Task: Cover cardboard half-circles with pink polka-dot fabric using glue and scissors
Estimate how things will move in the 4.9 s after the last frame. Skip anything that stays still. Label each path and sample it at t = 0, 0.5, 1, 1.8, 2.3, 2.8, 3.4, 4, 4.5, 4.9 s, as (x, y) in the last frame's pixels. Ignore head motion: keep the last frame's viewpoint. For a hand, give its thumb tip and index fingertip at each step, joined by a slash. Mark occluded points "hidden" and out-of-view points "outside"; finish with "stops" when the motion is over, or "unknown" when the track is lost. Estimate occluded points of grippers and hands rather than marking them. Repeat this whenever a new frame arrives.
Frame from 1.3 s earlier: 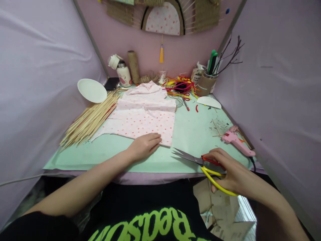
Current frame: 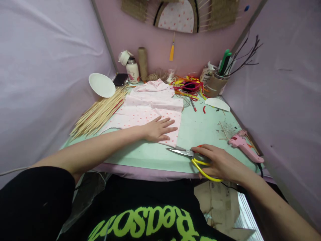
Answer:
scissors with red and yellow handles: (195, 157) (197, 158) (196, 158) (202, 158) (190, 154) (190, 155) (189, 157) (184, 154) (181, 154) (181, 157)
right hand: (199, 168)/(191, 151) (201, 162)/(194, 154) (199, 168)/(192, 153) (204, 167)/(199, 151) (193, 164)/(187, 149) (192, 166)/(186, 151) (195, 161)/(186, 152) (185, 167)/(182, 149) (182, 164)/(178, 149) (186, 160)/(179, 151)

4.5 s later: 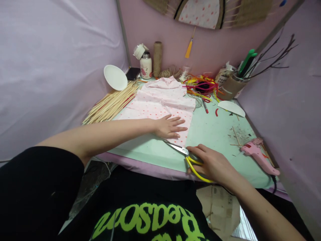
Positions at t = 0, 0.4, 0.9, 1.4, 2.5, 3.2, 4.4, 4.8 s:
scissors with red and yellow handles: (189, 155) (189, 157) (189, 156) (181, 151) (179, 150) (173, 147) (172, 146) (171, 145)
right hand: (189, 164)/(186, 149) (194, 161)/(187, 151) (189, 169)/(186, 148) (181, 165)/(178, 143) (179, 161)/(177, 141) (171, 158)/(170, 139) (170, 156)/(170, 137) (169, 155)/(170, 137)

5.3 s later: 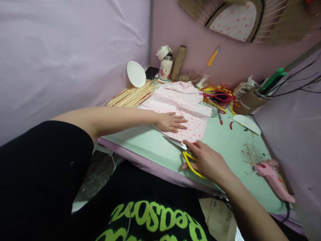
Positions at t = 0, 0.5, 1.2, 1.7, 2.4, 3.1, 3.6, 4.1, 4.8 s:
scissors with red and yellow handles: (186, 149) (180, 146) (179, 150) (179, 148) (172, 143) (172, 145) (167, 140) stops
left hand: (179, 133)/(187, 129) (179, 132)/(187, 129) (178, 133)/(186, 129) (168, 128)/(177, 125) stops
right hand: (182, 159)/(183, 141) (177, 157)/(179, 139) (175, 156)/(177, 142) (175, 156)/(178, 140) (167, 151)/(172, 135) (167, 155)/(171, 136) (160, 150)/(167, 132) stops

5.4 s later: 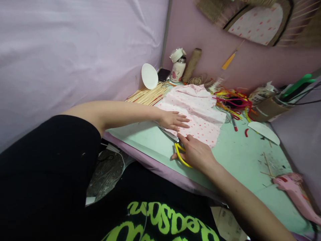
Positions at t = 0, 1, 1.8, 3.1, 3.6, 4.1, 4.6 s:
scissors with red and yellow handles: (178, 143) (173, 140) (170, 142) (207, 147) (238, 145) (270, 151) (270, 151)
large pink polka-dot fabric: (192, 113) (192, 113) (192, 114) (190, 108) (192, 106) (192, 102) (187, 114)
small pink polka-dot fabric piece: hidden hidden hidden (193, 132) (190, 130) (208, 144) (222, 147)
left hand: (179, 131)/(188, 128) (179, 131)/(188, 128) (180, 132)/(189, 129) (180, 130)/(189, 126) (177, 119)/(176, 112) (219, 141)/(219, 134) (170, 99)/(168, 93)
right hand: (170, 152)/(178, 135) (166, 149)/(176, 133) (164, 150)/(172, 136) (201, 150)/(206, 136) (230, 148)/(236, 150) (218, 135)/(217, 123) (228, 143)/(231, 146)

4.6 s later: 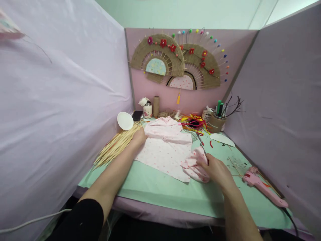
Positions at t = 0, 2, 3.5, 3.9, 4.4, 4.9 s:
large pink polka-dot fabric: (164, 144) outside hidden hidden hidden hidden
small pink polka-dot fabric piece: (196, 165) (193, 163) (161, 143) (152, 142) (161, 143) (160, 140)
left hand: (147, 135)/(145, 131) (155, 142)/(155, 142) unknown

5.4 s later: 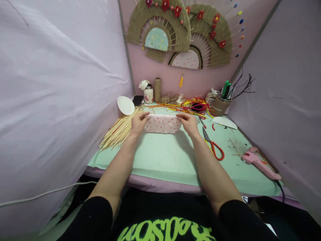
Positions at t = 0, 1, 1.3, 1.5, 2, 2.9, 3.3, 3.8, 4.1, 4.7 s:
small pink polka-dot fabric piece: (162, 124) (167, 143) (164, 143) (165, 143) (166, 147) (171, 124) (165, 130) (155, 144) (163, 151) (160, 145)
left hand: (150, 117)/(150, 114) (160, 153)/(160, 145) (170, 177)/(165, 154) (165, 166)/(162, 148) (167, 138)/(174, 134) (153, 108)/(156, 109) (145, 138)/(145, 140) (133, 157)/(134, 159) (134, 158)/(134, 163) (135, 152)/(132, 156)
right hand: (177, 118)/(176, 116) (180, 151)/(177, 143) (168, 172)/(169, 152) (174, 154)/(175, 145) (175, 143)/(176, 144) (191, 117)/(190, 118) (195, 144)/(192, 147) (186, 150)/(180, 151) (198, 164)/(197, 168) (181, 134)/(178, 131)

